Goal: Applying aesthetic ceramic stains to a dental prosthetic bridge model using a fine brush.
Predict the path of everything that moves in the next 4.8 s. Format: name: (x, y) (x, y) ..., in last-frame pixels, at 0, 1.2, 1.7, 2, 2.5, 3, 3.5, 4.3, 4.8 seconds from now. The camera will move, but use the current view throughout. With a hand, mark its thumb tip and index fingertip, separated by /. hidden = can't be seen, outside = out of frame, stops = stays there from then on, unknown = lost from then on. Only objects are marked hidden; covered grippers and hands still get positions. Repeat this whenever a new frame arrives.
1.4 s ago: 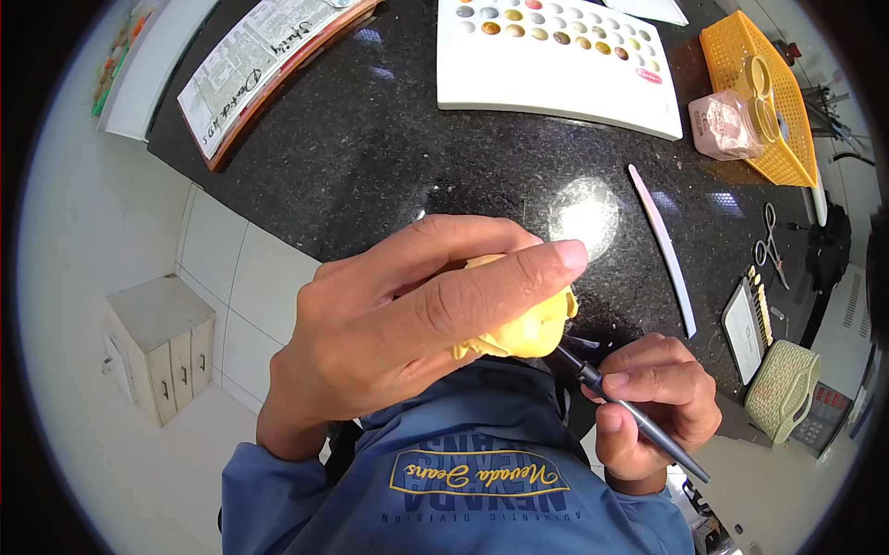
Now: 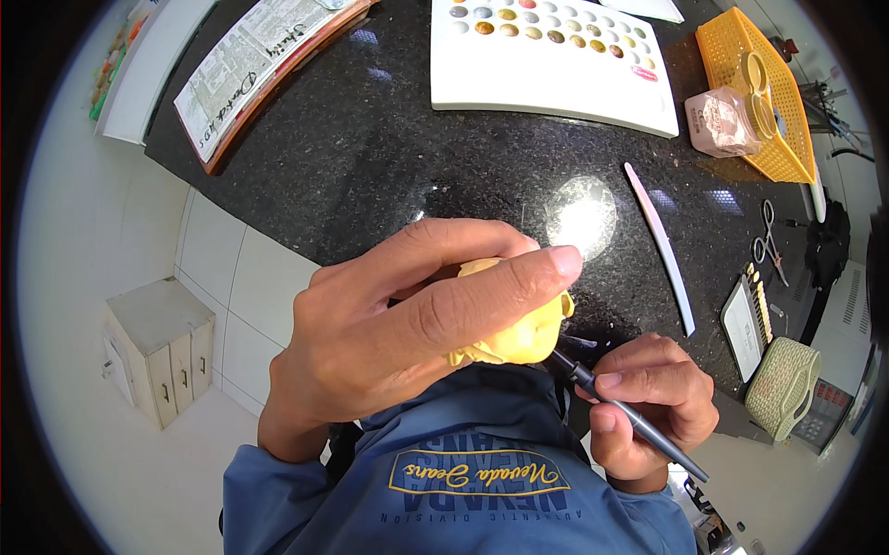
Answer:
yellow dental cast with ceramic bridge: (514, 319) (412, 196) (413, 162) (420, 197) (555, 414) (617, 451) (647, 436) (644, 440) (642, 429)
black fine brush: hidden outside outside hidden (787, 493) (739, 472) (720, 441) (698, 421) (708, 423)
folded white paper tissue: (645, 7) (645, 7) outside hidden (814, 335) (692, 301) (689, 278) (670, 274) (664, 265)
left hand: (523, 332)/(549, 257) (418, 270)/(415, 117) (422, 206)/(400, 94) (479, 258)/(366, 84) (535, 376)/(538, 437) (596, 422)/(649, 489) (615, 419)/(689, 452) (614, 423)/(685, 458) (615, 418)/(681, 437)

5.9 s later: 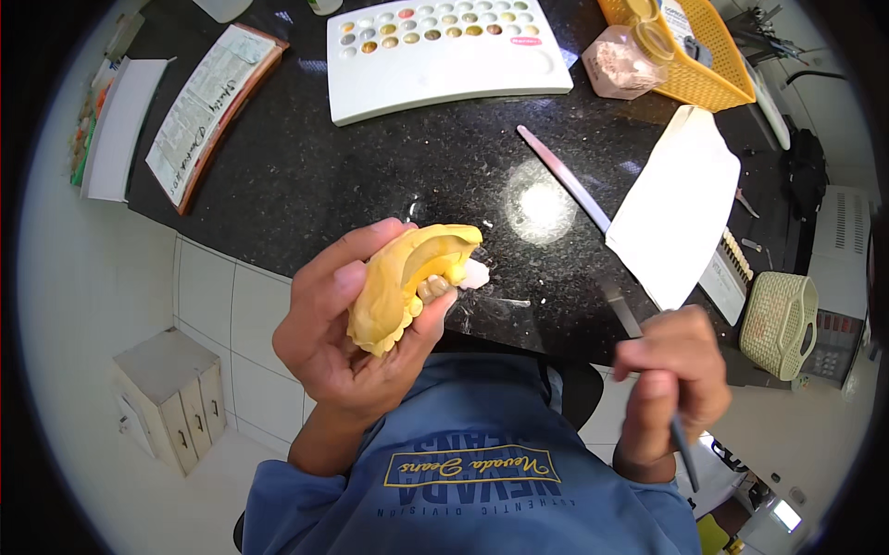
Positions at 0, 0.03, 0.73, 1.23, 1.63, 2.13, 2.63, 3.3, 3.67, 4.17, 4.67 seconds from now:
yellow dental cast with ceramic bridge: (403, 280) (400, 280) (407, 279) (412, 278) (420, 278) (436, 288) (442, 300) (412, 298) stops
black fine brush: (653, 375) (630, 377) (567, 359) (569, 360) (569, 360) (561, 357) (556, 363) (523, 370) (520, 369) hidden hidden
right hand: (667, 408)/(658, 319) (605, 394)/(611, 330) (521, 348)/(557, 334) (523, 350)/(558, 336) (527, 353)/(559, 335) (534, 385)/(567, 350) (524, 378)/(557, 354) (491, 380)/(527, 368) (492, 379)/(523, 364) unknown

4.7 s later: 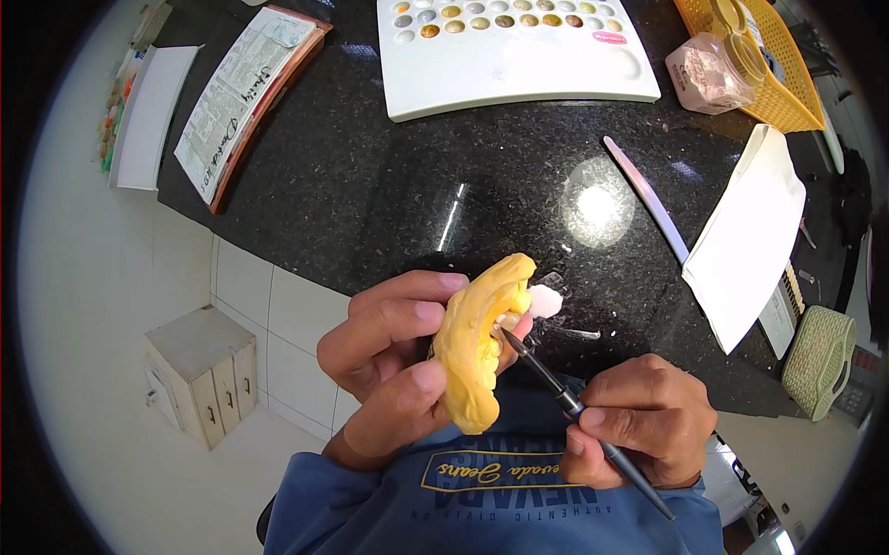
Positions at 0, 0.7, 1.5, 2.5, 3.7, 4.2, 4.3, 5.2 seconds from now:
yellow dental cast with ceramic bridge: (476, 337) (477, 338) (477, 339) (476, 327) (491, 332) (482, 335) (482, 335) (448, 319)
black fine brush: hidden (583, 417) (580, 418) (746, 317) (581, 346) (788, 371) (753, 359) (774, 423)
folded white paper tissue: (745, 236) (745, 236) (745, 236) (760, 216) (635, 198) (681, 205) (662, 219) (680, 235)
left hand: (530, 341)/(441, 361) (529, 338)/(442, 364) (531, 333)/(441, 364) (520, 316)/(431, 351) (518, 339)/(453, 347) (535, 331)/(440, 351) (532, 332)/(442, 353) (500, 317)/(387, 325)

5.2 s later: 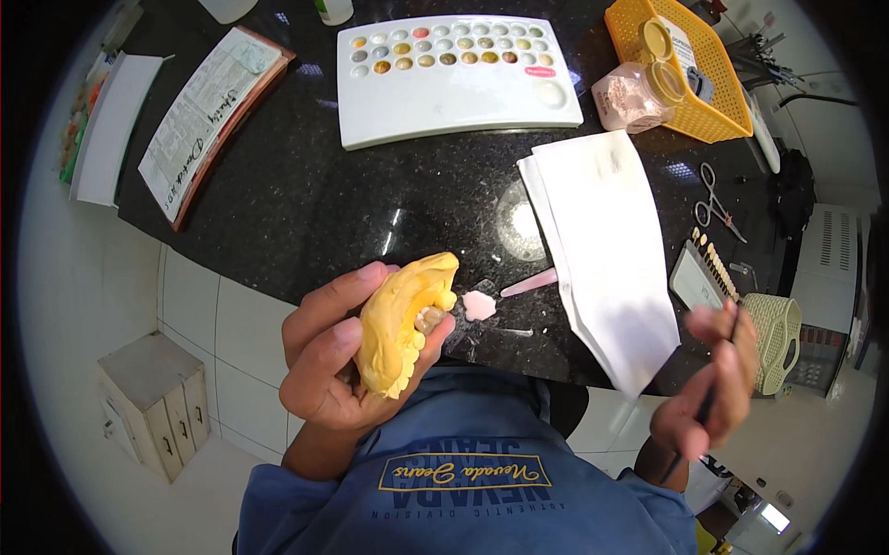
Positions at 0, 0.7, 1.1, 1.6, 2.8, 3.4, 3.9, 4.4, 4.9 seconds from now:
yellow dental cast with ceramic bridge: (399, 321) (406, 316) (410, 313) (404, 320) (403, 349) stops
black fine brush: (711, 388) (647, 366) (595, 387) (589, 388) (504, 409) stops
right hand: (683, 457)/(711, 339) (626, 351)/(636, 324) (556, 373)/(572, 357) (544, 373)/(566, 361) (477, 435)/(503, 408) (470, 414)/(499, 410) stops

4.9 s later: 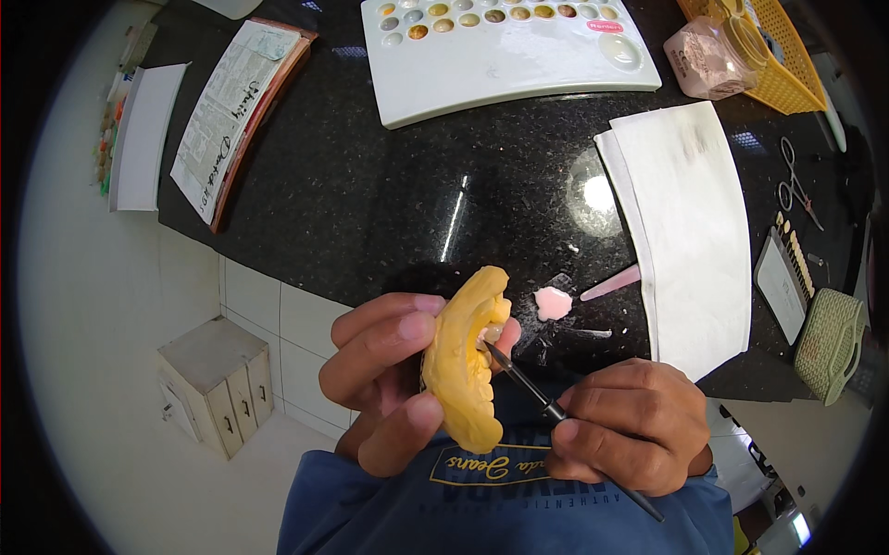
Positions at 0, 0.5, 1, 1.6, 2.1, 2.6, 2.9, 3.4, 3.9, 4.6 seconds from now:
yellow dental cast with ceramic bridge: (461, 359) (462, 359) (462, 359) (458, 344) (461, 332) (519, 376) (554, 393) (581, 393) (567, 368) (435, 292)
black fine brush: (569, 423) (568, 423) (569, 426) (758, 312) (679, 244) (685, 394) (656, 393) (666, 394) (829, 450) (804, 376)
folded white paper tissue: (683, 234) (683, 234) (683, 234) (683, 234) (682, 208) (620, 334) (640, 315) (657, 310) (830, 270) (738, 249)
left hand: (512, 320)/(432, 406) (512, 321)/(432, 409) (509, 324)/(441, 406) (511, 334)/(393, 358) (526, 346)/(375, 306) (562, 374)/(484, 352) (583, 390)/(524, 381) (598, 379)/(580, 367) (585, 362)/(542, 376) (485, 305)/(362, 273)
right hand: (535, 430)/(567, 428) (537, 427)/(564, 426) (533, 430)/(560, 430) (658, 319)/(712, 254) (661, 212)/(680, 211) (608, 406)/(601, 392) (606, 405)/(598, 393) (614, 405)/(616, 391) unknown

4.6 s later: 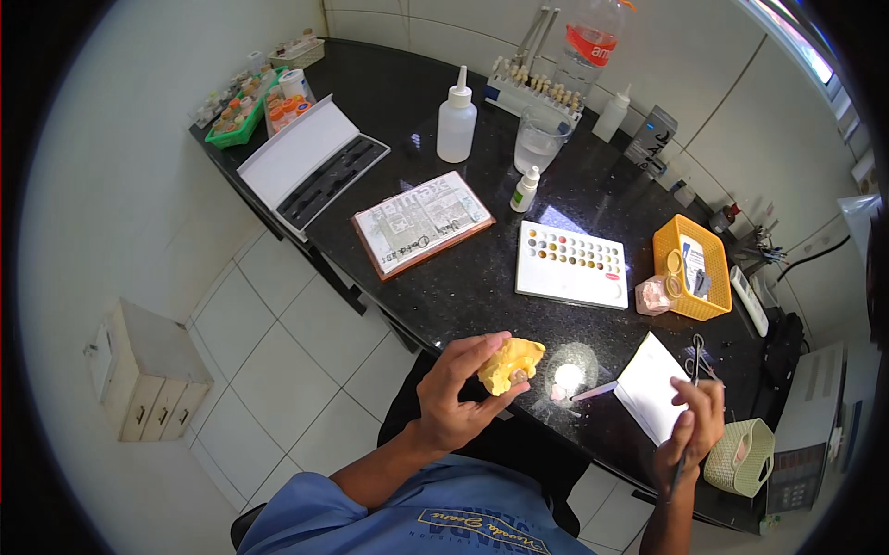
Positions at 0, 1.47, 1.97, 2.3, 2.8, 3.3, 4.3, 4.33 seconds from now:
yellow dental cast with ceramic bridge: (510, 364) (542, 323) (676, 335) (667, 331) (512, 342) (507, 373) (515, 384) (515, 384)
black fine brush: (690, 423) (748, 333) (661, 433) (657, 450) (637, 459) (608, 431) (600, 451) (599, 450)
pink and lavender spatula: (597, 390) (597, 390) (597, 390) (597, 390) (597, 390) (597, 377) (600, 369) (600, 369)
left hand: (519, 384)/(496, 338) (546, 347)/(536, 294) (683, 350)/(672, 319) (676, 342)/(661, 313) (539, 366)/(468, 295) (530, 401)/(478, 343) (532, 409)/(497, 366) (531, 406)/(502, 366)
right hand: (679, 407)/(682, 384) (725, 285)/(716, 283) (655, 430)/(665, 425) (652, 450)/(664, 442) (617, 450)/(626, 435) (589, 420)/(600, 407) (577, 443)/(593, 434) (577, 444)/(592, 434)

